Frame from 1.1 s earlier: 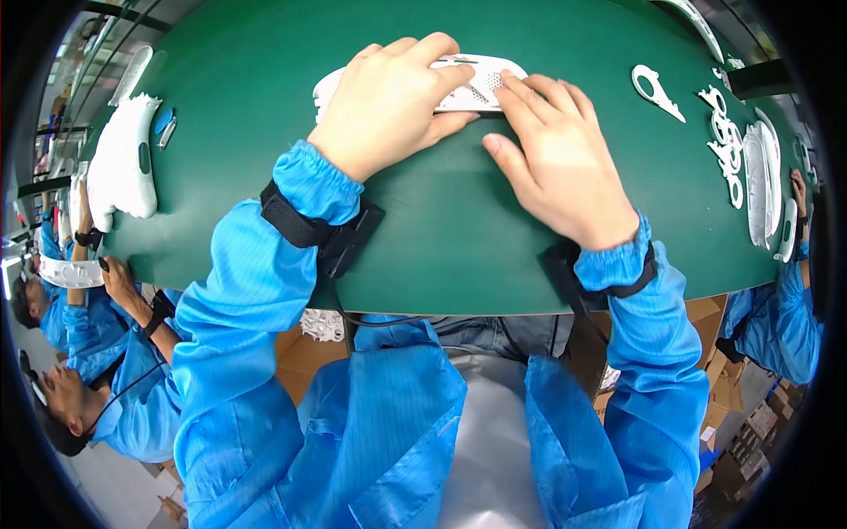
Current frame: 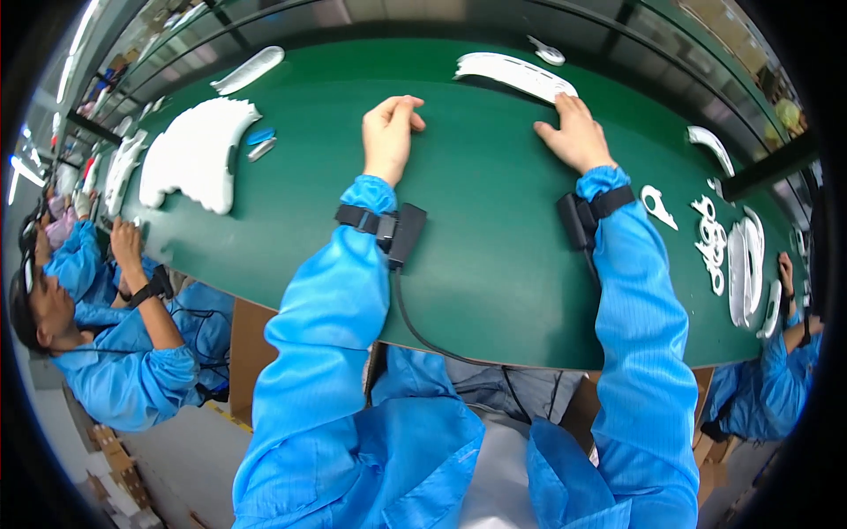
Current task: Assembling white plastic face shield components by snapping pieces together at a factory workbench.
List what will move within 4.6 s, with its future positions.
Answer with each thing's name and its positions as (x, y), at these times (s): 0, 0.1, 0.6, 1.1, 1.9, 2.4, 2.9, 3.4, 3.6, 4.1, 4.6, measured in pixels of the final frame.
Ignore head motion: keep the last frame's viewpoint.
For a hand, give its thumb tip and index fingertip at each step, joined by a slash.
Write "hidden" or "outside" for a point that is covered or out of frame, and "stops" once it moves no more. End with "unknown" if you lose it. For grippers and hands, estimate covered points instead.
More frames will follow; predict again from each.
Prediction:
curved white plastic shell: (517, 73) (525, 68) (718, 155) stops
white plastic ring piece with tail: (658, 206) (658, 206) (658, 206) (653, 213) (636, 185) (637, 187) (640, 170) (585, 157) (580, 145) (556, 186) (561, 182)
curved white plastic shell: (249, 70) (249, 70) (249, 70) (249, 70) (249, 70) (318, 55) (601, 196) (574, 199) (577, 197) (581, 192) (577, 186)
left hand: (408, 99)/(421, 106) (419, 102)/(432, 109) (402, 97)/(415, 101) (415, 106)/(426, 113) (341, 71)/(340, 63) (314, 50)/(307, 45) (533, 154)/(527, 145) (528, 143)/(518, 142) (533, 157)/(528, 143) (528, 172)/(528, 166) (537, 175)/(536, 162)
right hand: (541, 125)/(559, 98) (549, 118)/(563, 102) (685, 189)/(685, 179) (652, 199)/(651, 177) (636, 194)/(631, 177) (637, 194)/(631, 183) (641, 187)/(634, 174) (589, 181)/(591, 169) (584, 172)/(588, 164) (563, 202)/(563, 189) (555, 199)/(560, 191)

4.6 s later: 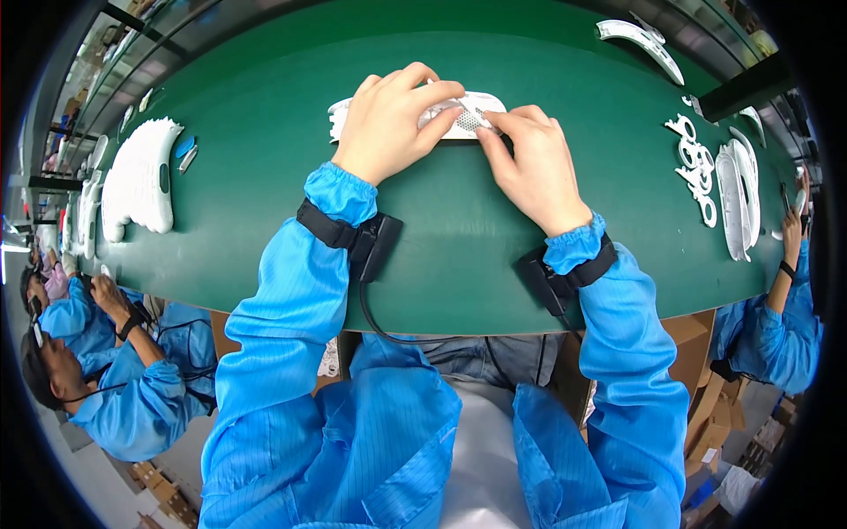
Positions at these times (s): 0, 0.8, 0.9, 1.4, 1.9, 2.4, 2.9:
white plastic ring piece with tail: (474, 114) (458, 107) (436, 118) (432, 117) (460, 116) (446, 96) (445, 110)
curved white plastic shell: (418, 116) (440, 97) (476, 85) (486, 77) (383, 123) (387, 116) (390, 112)
left hand: (454, 112)/(452, 97) (433, 111)/(431, 103) (416, 117)/(414, 111) (406, 117)/(411, 102) (438, 115)/(440, 103) (443, 107)/(439, 89) (442, 130)/(436, 99)
right hand: (482, 135)/(489, 125) (463, 132)/(473, 118) (444, 143)/(456, 123) (434, 137)/(446, 125) (484, 132)/(486, 124) (469, 121)/(474, 126) (453, 150)/(470, 125)

